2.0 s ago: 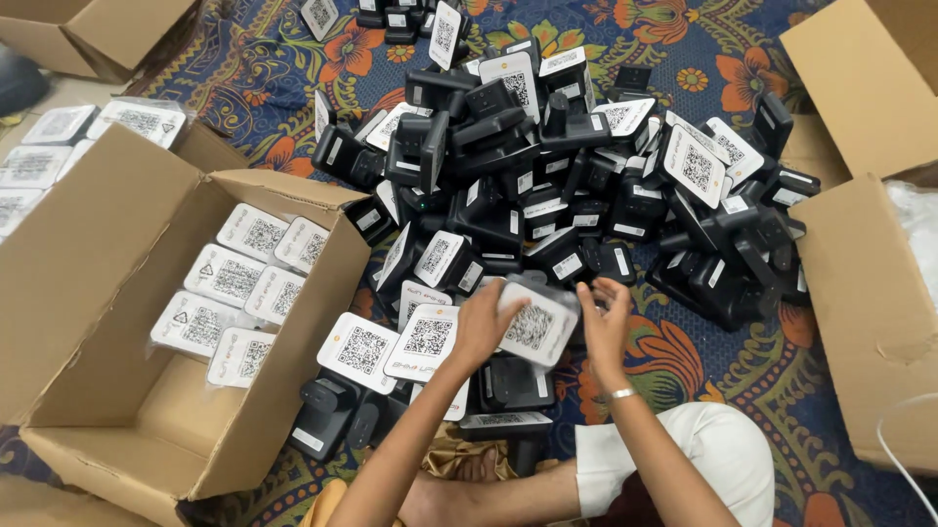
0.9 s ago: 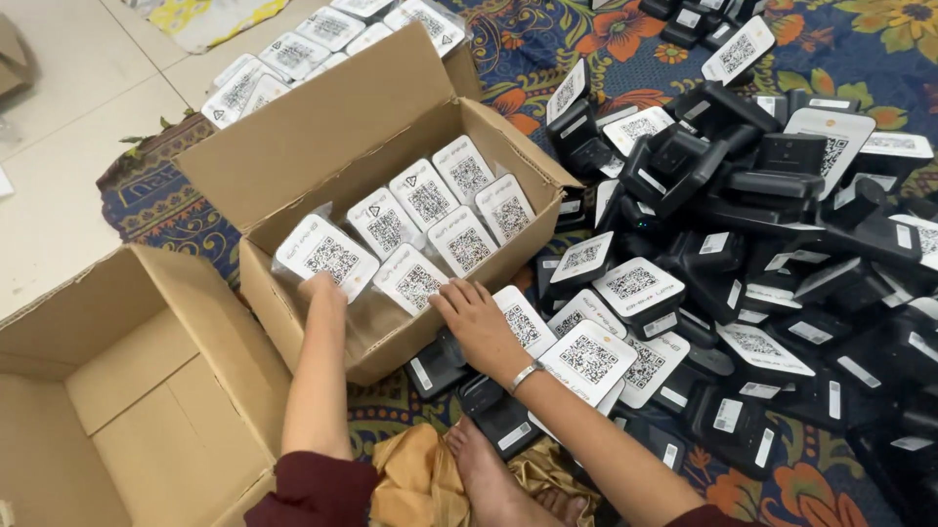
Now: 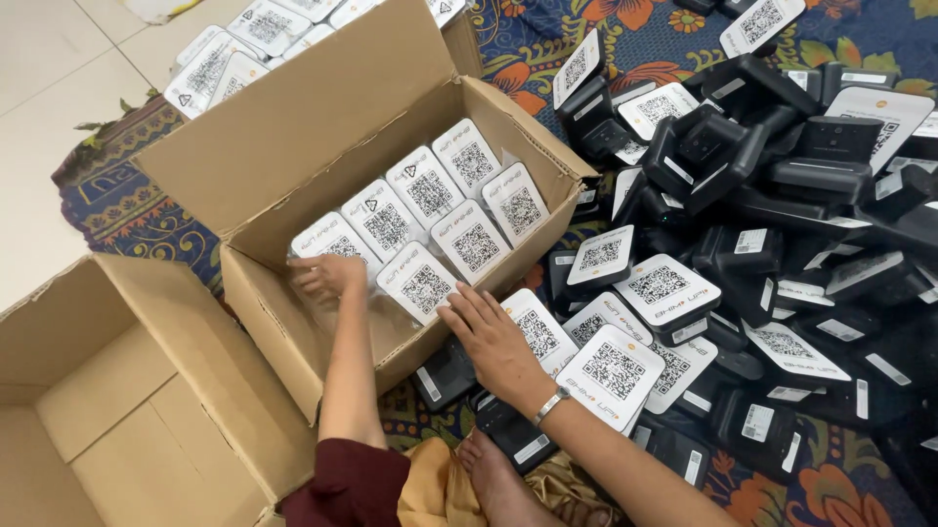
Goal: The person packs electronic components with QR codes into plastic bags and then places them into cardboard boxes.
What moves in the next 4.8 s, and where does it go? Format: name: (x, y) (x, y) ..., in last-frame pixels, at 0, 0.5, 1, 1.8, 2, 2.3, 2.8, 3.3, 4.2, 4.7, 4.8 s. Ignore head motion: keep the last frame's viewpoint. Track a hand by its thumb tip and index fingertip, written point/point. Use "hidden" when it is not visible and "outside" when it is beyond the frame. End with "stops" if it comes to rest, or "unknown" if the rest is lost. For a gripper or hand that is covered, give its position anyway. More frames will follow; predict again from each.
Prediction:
bagged QR code device: (334, 250) (371, 250) stops
clear plastic bag: hidden hidden hidden outside outside outside (908, 428) (863, 427) (923, 434) outside outside
left hand: (352, 260)/(290, 265) (478, 202)/(429, 179) outside outside outside outside (878, 408)/(874, 393) (769, 339)/(772, 340) outside (930, 457)/(912, 368) outside
right hand: (478, 343)/(442, 304) (561, 356)/(544, 299) outside outside outside outside (878, 471)/outside outside outside outside (916, 496)/(895, 457)

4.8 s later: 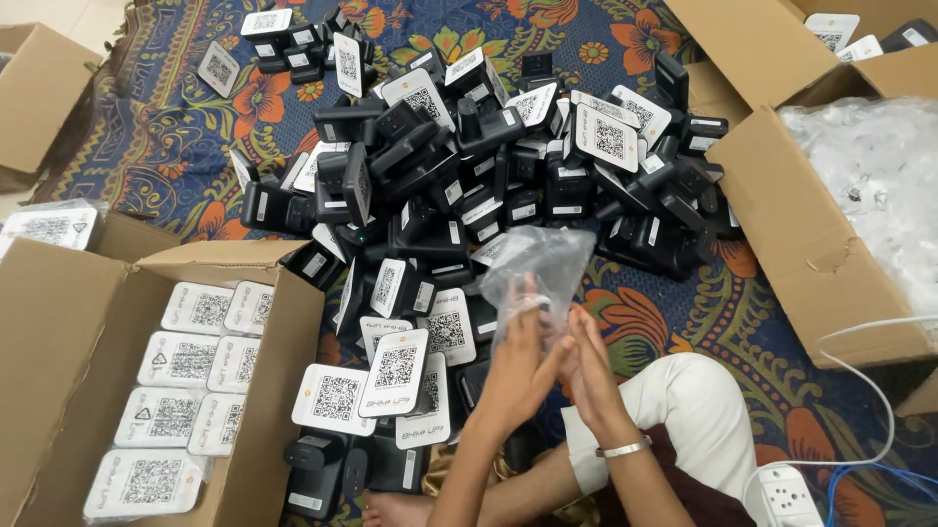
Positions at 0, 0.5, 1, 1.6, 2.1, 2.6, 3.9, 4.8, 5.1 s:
clear plastic bag: (536, 278) (522, 300) (517, 339) (537, 282) (583, 333) (512, 302) (562, 331) (570, 350) (582, 358)
black device with white QR code face: hidden hidden hidden (588, 336) (653, 305) (546, 339) (565, 375) (565, 372) (581, 364)
left hand: (570, 337)/(526, 277) (517, 339)/(534, 311) (477, 323)/(479, 324) (490, 277)/(515, 240) (548, 324)/(584, 254) (568, 386)/(595, 312) (511, 280)/(517, 279) (553, 322)/(555, 310) (590, 355)/(587, 326)
right hand: (581, 328)/(574, 306) (557, 311)/(551, 294) (547, 337)/(542, 285) (611, 336)/(620, 333) (726, 289)/(683, 287) (588, 341)/(584, 335) (646, 297)/(649, 291) (579, 325)/(568, 315) (576, 320)/(569, 318)

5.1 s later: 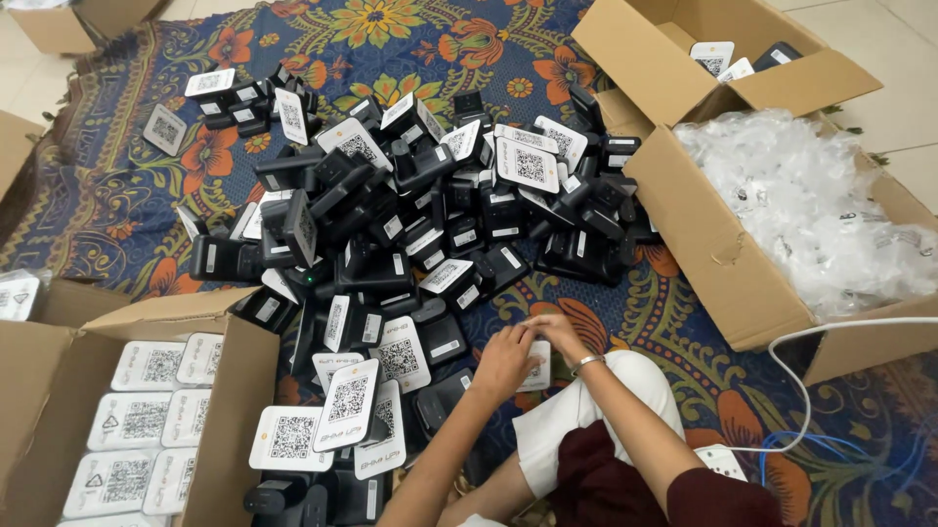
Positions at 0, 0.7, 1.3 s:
clear plastic bag: (532, 359) (447, 338) outside
black device with white QR code face: (533, 366) (454, 344) outside
left hand: (537, 355)/(530, 328) (447, 380)/(432, 348) outside
right hand: (529, 327)/(522, 326) (467, 372)/(480, 313) (224, 525)/(135, 503)

